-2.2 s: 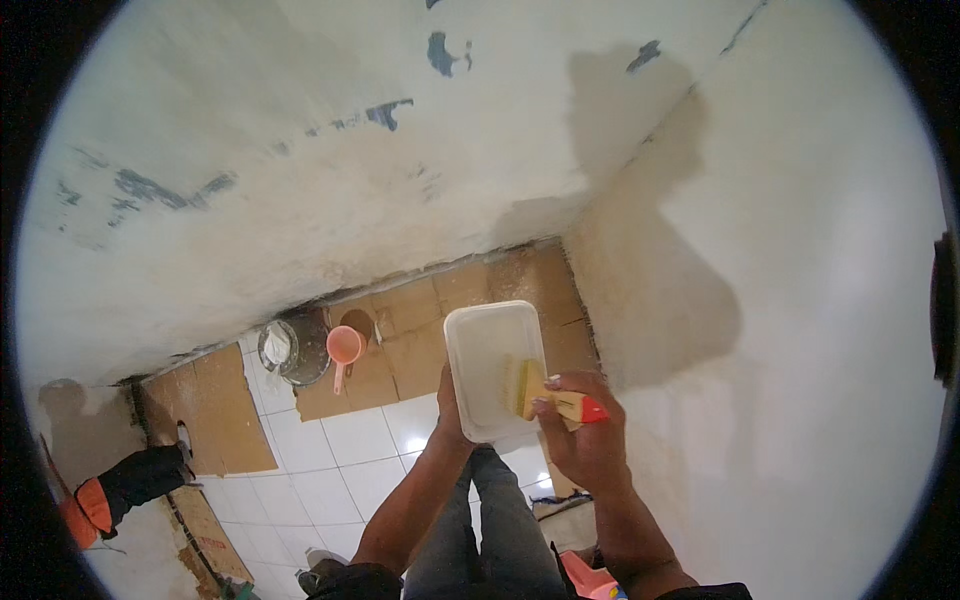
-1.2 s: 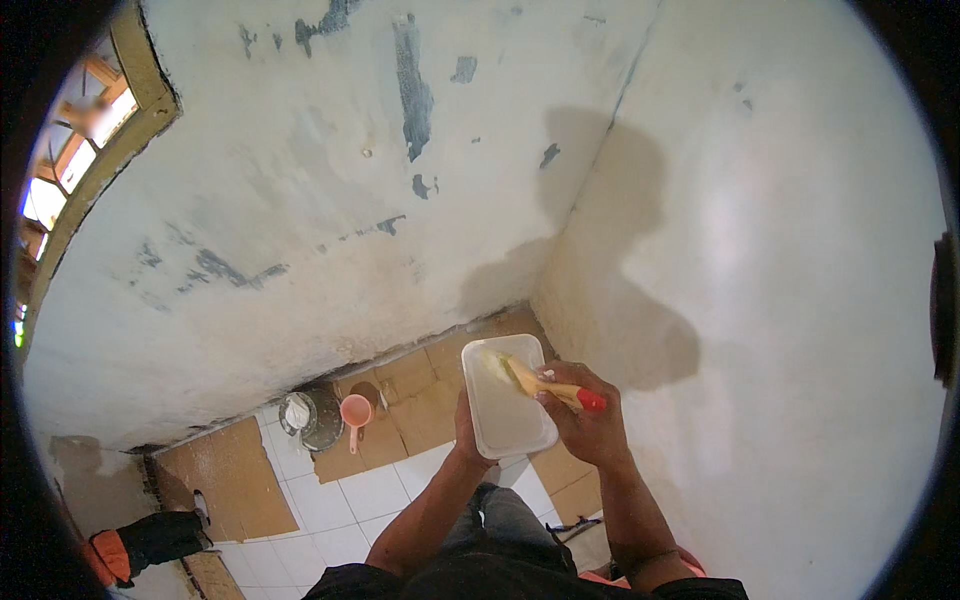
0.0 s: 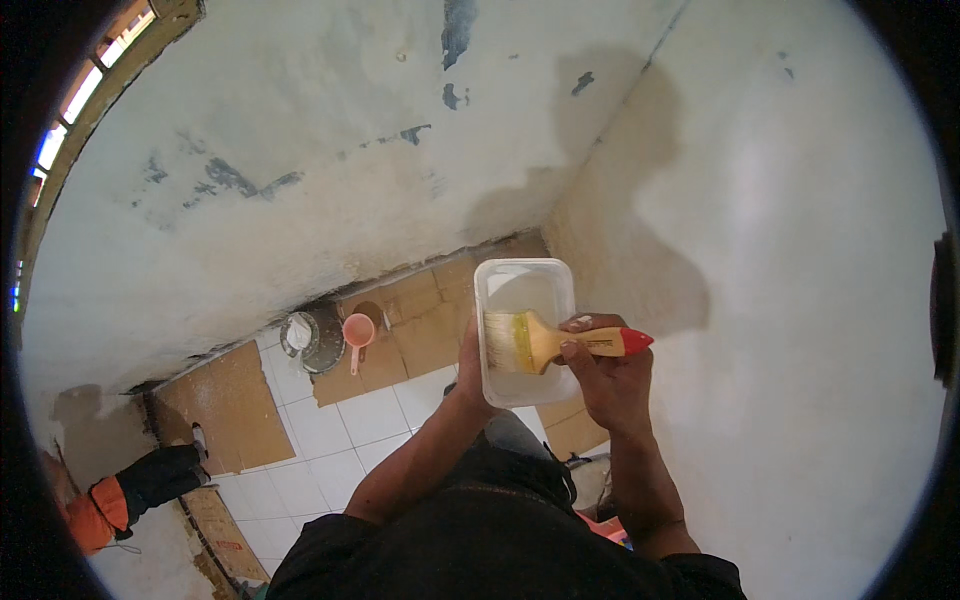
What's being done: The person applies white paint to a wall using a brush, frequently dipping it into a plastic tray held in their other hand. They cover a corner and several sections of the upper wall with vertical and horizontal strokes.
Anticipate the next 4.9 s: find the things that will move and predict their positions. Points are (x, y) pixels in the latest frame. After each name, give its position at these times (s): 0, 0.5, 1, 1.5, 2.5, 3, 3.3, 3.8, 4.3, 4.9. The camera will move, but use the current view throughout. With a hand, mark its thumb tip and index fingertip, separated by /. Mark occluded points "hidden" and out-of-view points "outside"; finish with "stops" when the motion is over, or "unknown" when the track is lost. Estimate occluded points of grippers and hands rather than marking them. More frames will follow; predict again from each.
wooden paintbrush with red tip: (561, 343) (549, 327) (551, 321) (548, 327) (568, 335) (582, 321) (616, 327) (573, 329) (602, 346) (608, 342)
left hand: (476, 308)/(523, 300) (478, 303)/(536, 299) (470, 305)/(528, 301) (474, 306)/(528, 300) (486, 300)/(538, 299) (484, 300)/(541, 297) (492, 297)/(544, 294) (493, 301)/(550, 303) (490, 302)/(543, 300) (490, 294)/(543, 289)
right hand: (565, 348)/(571, 329) (565, 356)/(554, 336) (574, 355)/(559, 331) (555, 366)/(549, 336) (572, 334)/(579, 321) (598, 326)/(608, 310) (635, 316)/(640, 309) (593, 313)/(592, 309) (622, 341)/(628, 327) (644, 337)/(642, 332)

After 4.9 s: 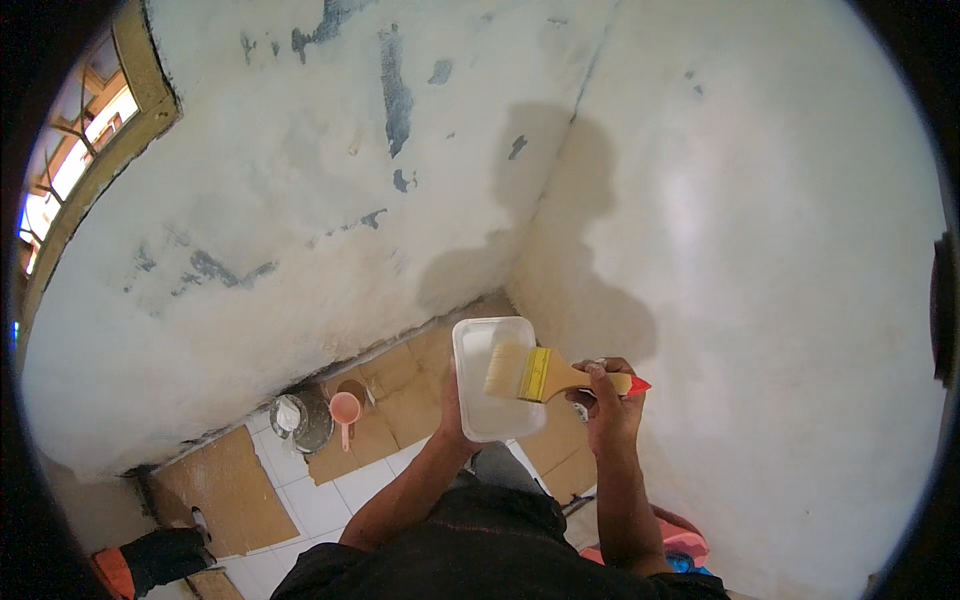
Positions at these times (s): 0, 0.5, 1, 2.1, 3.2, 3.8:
white plastic tray: (498, 378) (510, 327) (527, 278) (503, 251) stops
wooden paintbrush with red tip: (566, 378) (588, 325) (759, 64) (688, 111) outside (742, 34)
left hand: (456, 355)/(502, 343) (473, 304)/(512, 296) (490, 258)/(522, 248) (474, 224)/(508, 220) (488, 212)/(521, 213) (500, 217)/(533, 224)
right hand: (598, 367)/(595, 363) (611, 320)/(606, 321) (754, 60)/(759, 54) (686, 117)/(685, 111) outside (734, 34)/(741, 39)

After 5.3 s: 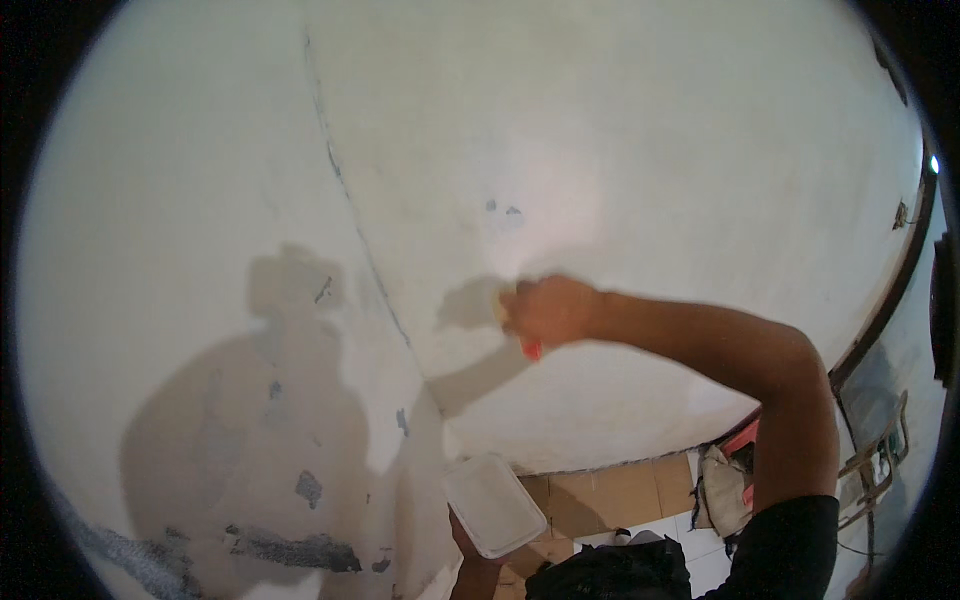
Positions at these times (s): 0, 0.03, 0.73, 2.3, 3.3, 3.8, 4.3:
wooden paintbrush with red tip: (518, 321) (510, 248) (538, 345) hidden (519, 301) (517, 30) (536, 372)
right hand: (528, 295)/(522, 289) (522, 266)/(514, 260) (548, 361)/(539, 354) outside (529, 318)/(525, 312) (517, 44)/(513, 39) (542, 376)/(539, 370)

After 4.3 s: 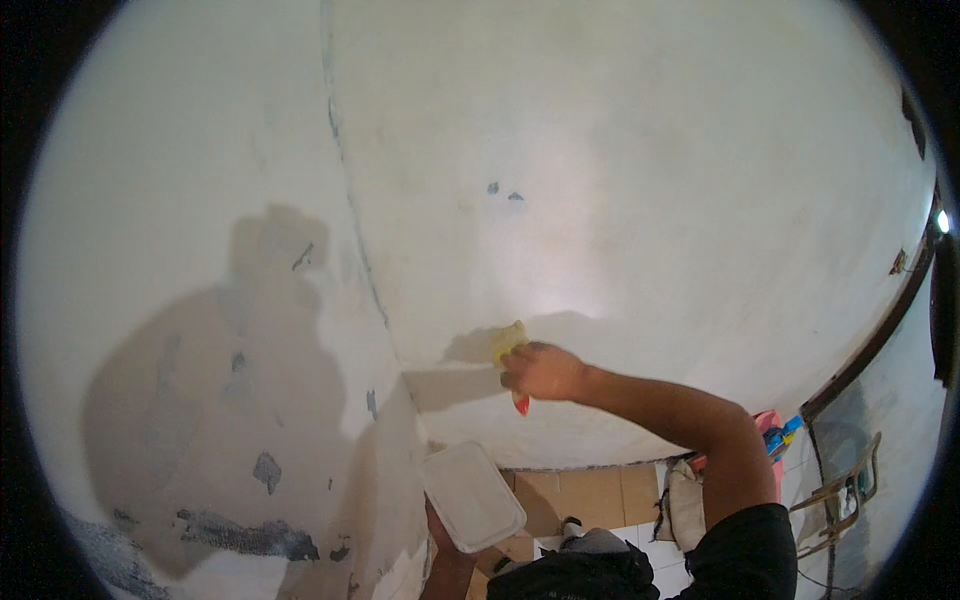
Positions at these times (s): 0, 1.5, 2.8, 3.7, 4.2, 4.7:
white plastic tray: (473, 496) (519, 482) (542, 470) (554, 467) stops
wooden paintbrush with red tip: (514, 366) (558, 451) (561, 460) (581, 451) (587, 445) (584, 453)
left hand: (423, 487)/(453, 459) (490, 472)/(514, 451) (494, 462)/(535, 440) (504, 459)/(545, 437) (514, 464)/(548, 439) (526, 464)/(551, 440)
right hand: (521, 371)/(517, 364) (552, 458)/(557, 440) (572, 478)/(556, 460) (575, 457)/(583, 442) (589, 455)/(591, 440) (592, 465)/(587, 449)

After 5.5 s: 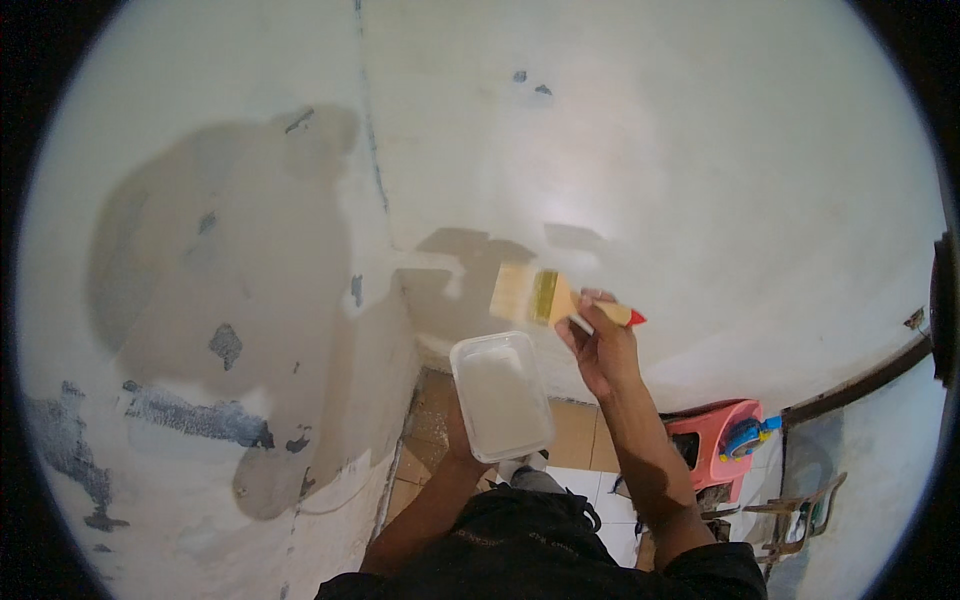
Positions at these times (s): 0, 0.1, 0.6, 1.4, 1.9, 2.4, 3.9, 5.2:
white plastic tray: (501, 396) (493, 396) (467, 398) (461, 393) (473, 389) (474, 392) (490, 398) (472, 399)
wooden paintbrush with red tip: (569, 303) (574, 262) (488, 211) (493, 244) (524, 235) (523, 166) (460, 198) (471, 178)
left hand: (455, 379)/(498, 361) (453, 379)/(490, 362) (419, 386)/(459, 358) (418, 379)/(454, 355) (424, 378)/(460, 352) (426, 378)/(462, 352) (442, 392)/(481, 365) (433, 383)/(465, 371)
right hand: (587, 298)/(588, 292) (582, 261)/(586, 251) (493, 238)/(482, 225) (507, 256)/(501, 247) (524, 247)/(521, 240) (526, 198)/(518, 187) (478, 204)/(461, 193) (481, 196)/(462, 182)

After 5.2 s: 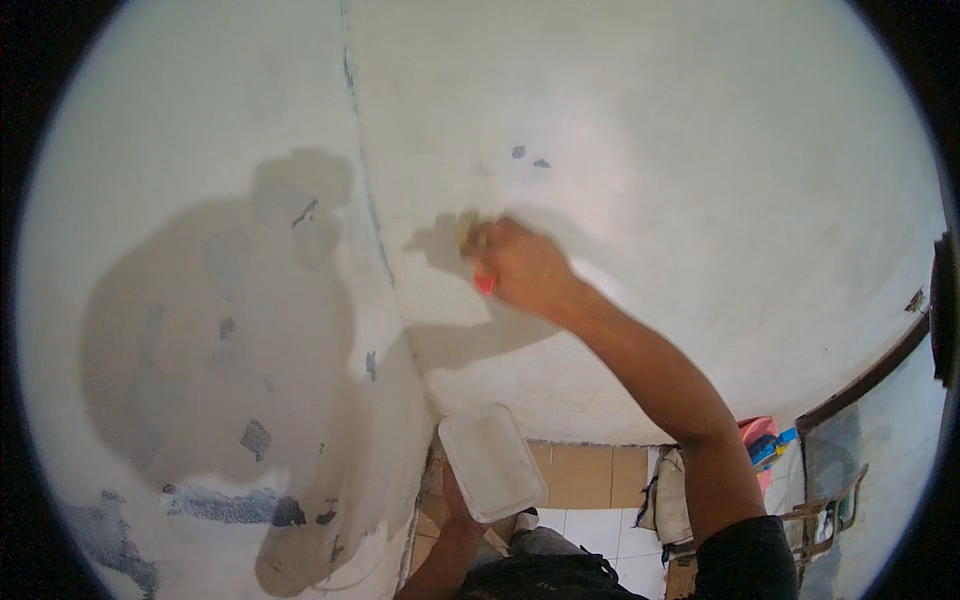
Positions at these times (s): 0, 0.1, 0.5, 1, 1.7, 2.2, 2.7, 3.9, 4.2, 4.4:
white plastic tray: (492, 462) (492, 463) (490, 467) (485, 472) (481, 469) (483, 468) (474, 464) (487, 441) (484, 441) (476, 448)
wooden paintbrush with red tip: (477, 255) (478, 191) (465, 313) (463, 298) (444, 306) (444, 282) (417, 213) (431, 76) (443, 302) (399, 113)
left hand: (453, 449)/(484, 435) (453, 449)/(484, 435) (445, 454)/(482, 432) (439, 461)/(476, 439) (437, 463)/(470, 439) (440, 458)/(468, 439) (428, 449)/(458, 429) (443, 435)/(474, 408) (441, 432)/(471, 409) (439, 438)/(466, 415)
right hand: (488, 273)/(469, 259) (486, 222)/(463, 202) (470, 325)/(461, 318) (468, 315)/(457, 310) (450, 317)/(443, 314) (448, 306)/(440, 300) (426, 244)/(410, 231) (425, 118)/(406, 98) (441, 307)/(438, 303) (405, 131)/(403, 120)

